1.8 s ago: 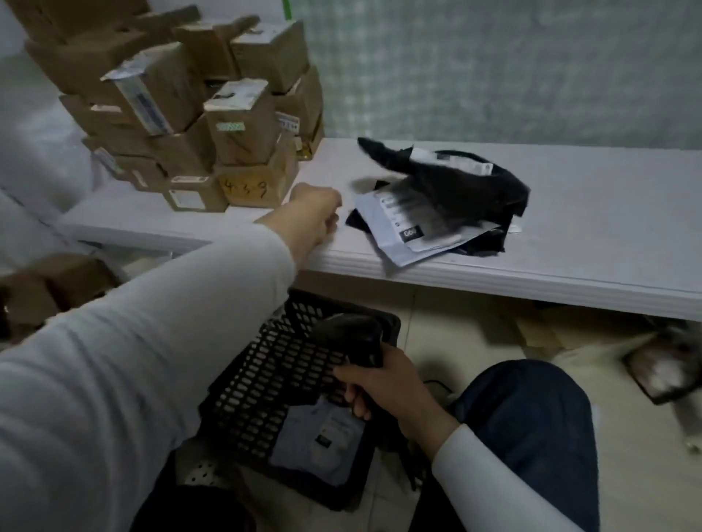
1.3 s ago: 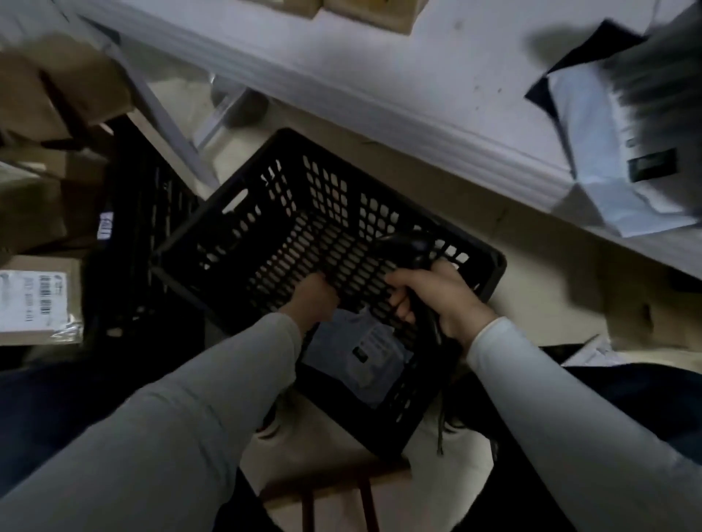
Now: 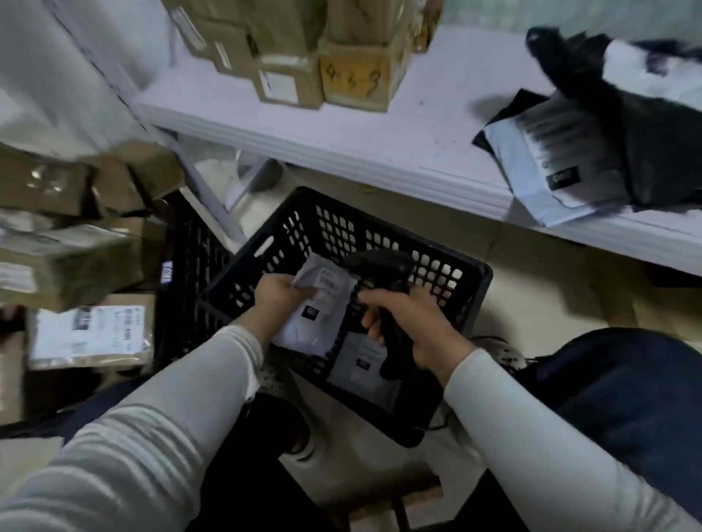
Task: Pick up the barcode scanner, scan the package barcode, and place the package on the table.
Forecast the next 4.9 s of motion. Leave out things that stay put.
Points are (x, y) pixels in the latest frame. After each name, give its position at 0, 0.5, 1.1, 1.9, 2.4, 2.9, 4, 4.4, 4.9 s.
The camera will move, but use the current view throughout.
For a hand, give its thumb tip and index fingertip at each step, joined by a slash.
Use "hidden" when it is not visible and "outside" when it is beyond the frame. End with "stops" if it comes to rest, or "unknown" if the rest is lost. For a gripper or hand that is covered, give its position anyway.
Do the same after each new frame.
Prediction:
black barcode scanner: (386, 280) (397, 281) (521, 258) (473, 273) (390, 272) (379, 274) (369, 268) (384, 262) (561, 222)
pale blue mailer bag: (316, 305) (304, 245) (425, 74) (573, 121) stops
pale blue mailer bag: (365, 371) (365, 371) (365, 371) (365, 371) (365, 371) (374, 365) (302, 245) (302, 234) (475, 56)
left hand: (312, 290)/(295, 297) (294, 233)/(290, 236) (424, 27)/(425, 33) (456, 128)/(459, 120) (341, 318)/(338, 312) (350, 354)/(348, 355) (270, 249)/(273, 260) (269, 237)/(271, 240) (412, 75)/(418, 78)
right hand: (359, 296)/(360, 306) (360, 297)/(357, 313) (483, 257)/(477, 265) (439, 273)/(438, 284) (372, 284)/(376, 292) (363, 284)/(369, 293) (341, 293)/(343, 301) (351, 287)/(359, 302) (504, 230)/(504, 242)

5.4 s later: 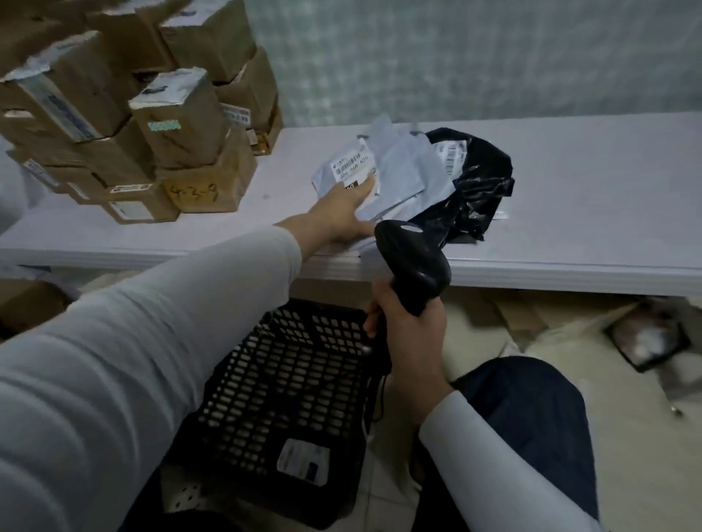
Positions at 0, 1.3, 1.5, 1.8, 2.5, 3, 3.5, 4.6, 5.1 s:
black barcode scanner: (412, 269) (275, 344) (273, 341) (275, 338) (240, 363) (193, 366) (156, 376) (309, 271) (401, 199)
pale blue mailer bag: (360, 176) hidden hidden hidden (341, 210) stops
small black mailer with white label: (303, 462) (315, 460) (316, 459) (322, 459) (184, 369) (140, 342) (114, 331) (292, 205) (372, 169)
left hand: (378, 224)/(367, 173) (294, 450)/(277, 443) (302, 450)/(275, 447) (309, 446)/(292, 441) (158, 386)/(156, 383) (91, 340)/(88, 336) (68, 319)/(57, 317) (203, 203)/(228, 211) (370, 240)/(347, 201)
right hand: (375, 282)/(381, 289) (271, 363)/(275, 367) (269, 362)/(273, 365) (269, 359)/(274, 361) (219, 389)/(222, 399) (190, 409)/(199, 404) (169, 408)/(167, 404) (285, 307)/(297, 308) (372, 223)/(378, 225)

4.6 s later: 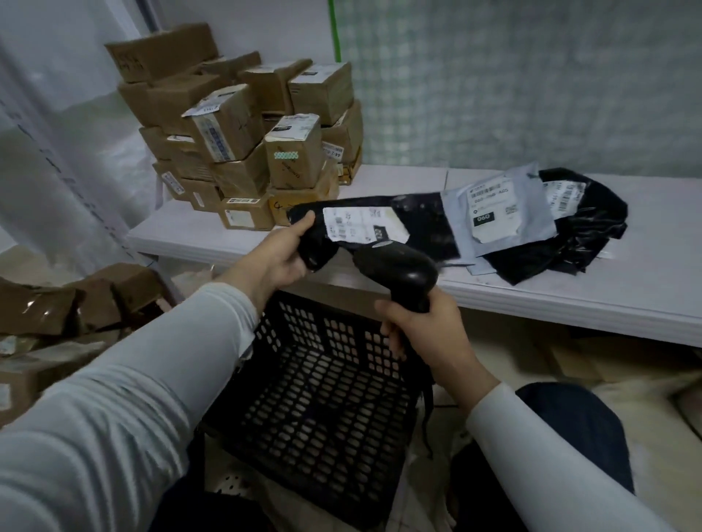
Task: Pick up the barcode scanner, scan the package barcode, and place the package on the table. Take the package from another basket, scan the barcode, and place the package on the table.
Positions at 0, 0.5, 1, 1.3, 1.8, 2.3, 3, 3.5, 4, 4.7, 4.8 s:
black barcode scanner: (403, 276) (481, 229) (568, 208) (519, 224) (332, 306) (334, 313) (308, 302) (221, 302) (68, 314) outside outside
pale blue mailer bag: (466, 261) (466, 261) (490, 204) (521, 227) stops
small black mailer with white label: (371, 228) (436, 207) (534, 190) (536, 204) stops
black plastic basket: (318, 406) (318, 406) (318, 406) (318, 406) hidden hidden (358, 328) (353, 330) stops
left hand: (314, 216)/(329, 225) (439, 265)/(417, 230) (526, 239)/(508, 234) (472, 248)/(456, 214) unknown
right hand: (379, 303)/(388, 305) (453, 247)/(457, 249) (538, 222)/(539, 226) (487, 241)/(486, 248) (315, 328)/(319, 333) (321, 334)/(327, 341) (308, 330)/(312, 322) (231, 325)/(244, 313) (60, 348)/(78, 351) outside outside

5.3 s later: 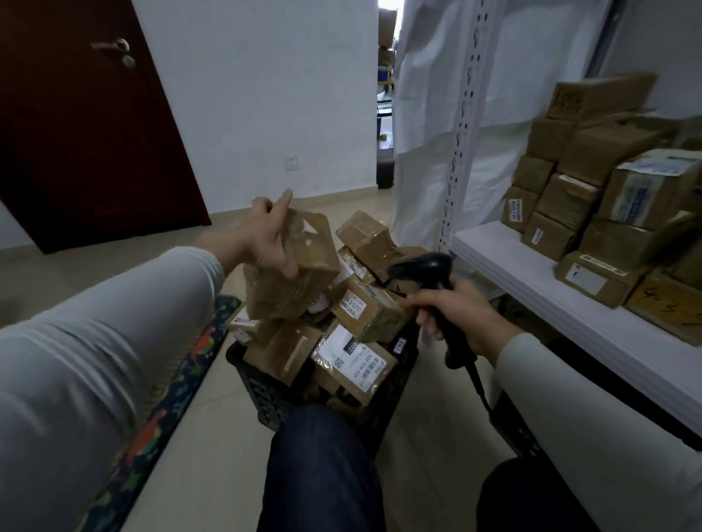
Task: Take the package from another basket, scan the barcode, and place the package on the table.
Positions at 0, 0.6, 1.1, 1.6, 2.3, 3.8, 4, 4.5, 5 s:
black barcode scanner: (429, 279) outside outside outside outside outside (669, 323) (613, 313) (497, 298)
large cardboard box with white label: (291, 265) outside outside outside outside (509, 247) (503, 230) (519, 230) (518, 232)
left hand: (297, 273)/(286, 188) outside outside outside outside (528, 258)/(484, 269) (530, 227)/(496, 242) (522, 242)/(525, 240) (408, 224)/(367, 222)
right hand: (408, 300)/(411, 306) outside outside outside outside (659, 328)/(657, 349) (629, 318)/(627, 331) (584, 308)/(580, 317) (473, 299)/(469, 308)

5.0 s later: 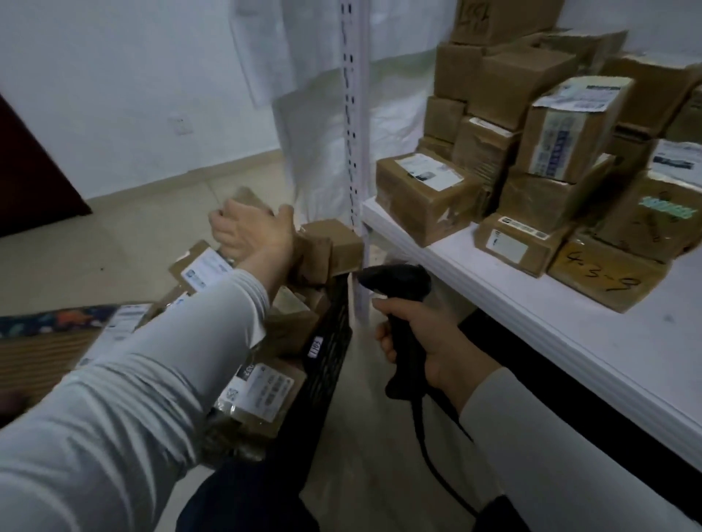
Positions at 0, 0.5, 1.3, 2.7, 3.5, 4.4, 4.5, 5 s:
black barcode scanner: (399, 298) (384, 289) (411, 319) (449, 389) (549, 284) (423, 331) (410, 336) (401, 353)
dented taped cardboard box: (258, 219) (262, 231) (301, 212) (283, 286) (417, 133) (438, 145) stops
cardboard box marked 4-3-21: (285, 318) (285, 318) (285, 318) (285, 318) (285, 318) (285, 318) (271, 325) (265, 337)
left hand: (287, 205)/(232, 208) (267, 205)/(251, 218) (263, 264)/(266, 265) (290, 215)/(262, 210) (426, 115)/(419, 143) (278, 280)/(246, 290) (280, 290)/(255, 307) (268, 343)/(268, 338)
right hand: (370, 304)/(366, 316) (356, 296)/(357, 306) (360, 355)/(367, 364) (443, 455)/(459, 432) (506, 313)/(508, 324) (394, 352)/(397, 358) (377, 360)/(382, 367) (369, 379)/(371, 380)

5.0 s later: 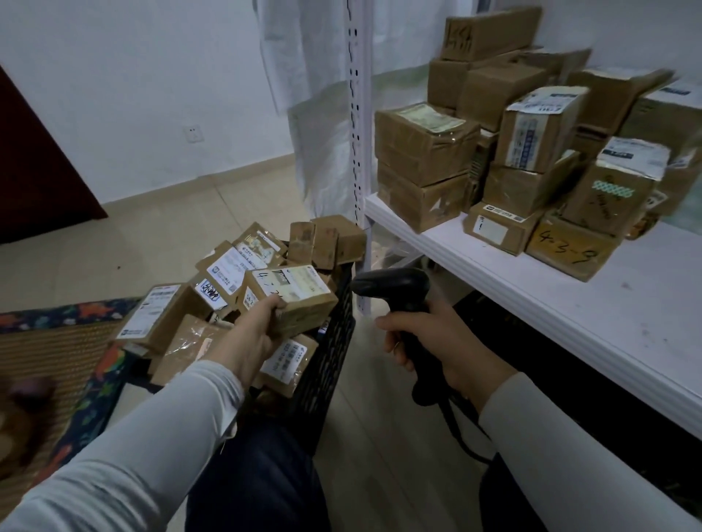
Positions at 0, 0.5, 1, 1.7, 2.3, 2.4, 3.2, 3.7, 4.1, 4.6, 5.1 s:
black barcode scanner: (400, 301) (420, 301) (463, 279) (501, 258) (515, 248) (520, 235) (498, 196) (472, 209) (439, 232) (362, 273) (350, 279)
cardboard box marked 4-3-21: (288, 298) (309, 278) (340, 224) (356, 218) (360, 168) (371, 131) (436, 91) stops
left hand: (289, 308)/(287, 307) (302, 301)/(304, 305) (348, 272)/(338, 264) (361, 269)/(350, 258) (363, 204)/(350, 213) (363, 152)/(356, 164) (416, 34)/(422, 77) (442, 56)/(418, 89) (367, 114)/(372, 128) (218, 273)/(165, 277) (275, 273)/(193, 287)
right hand: (376, 320)/(377, 323) (388, 322)/(393, 334) (422, 257)/(417, 280) (456, 219)/(447, 246) (469, 220)/(464, 248) (473, 216)/(469, 240) (470, 196)/(469, 205) (441, 210)/(438, 222) (409, 239)/(411, 248) (338, 287)/(340, 297) (326, 293)/(327, 302)

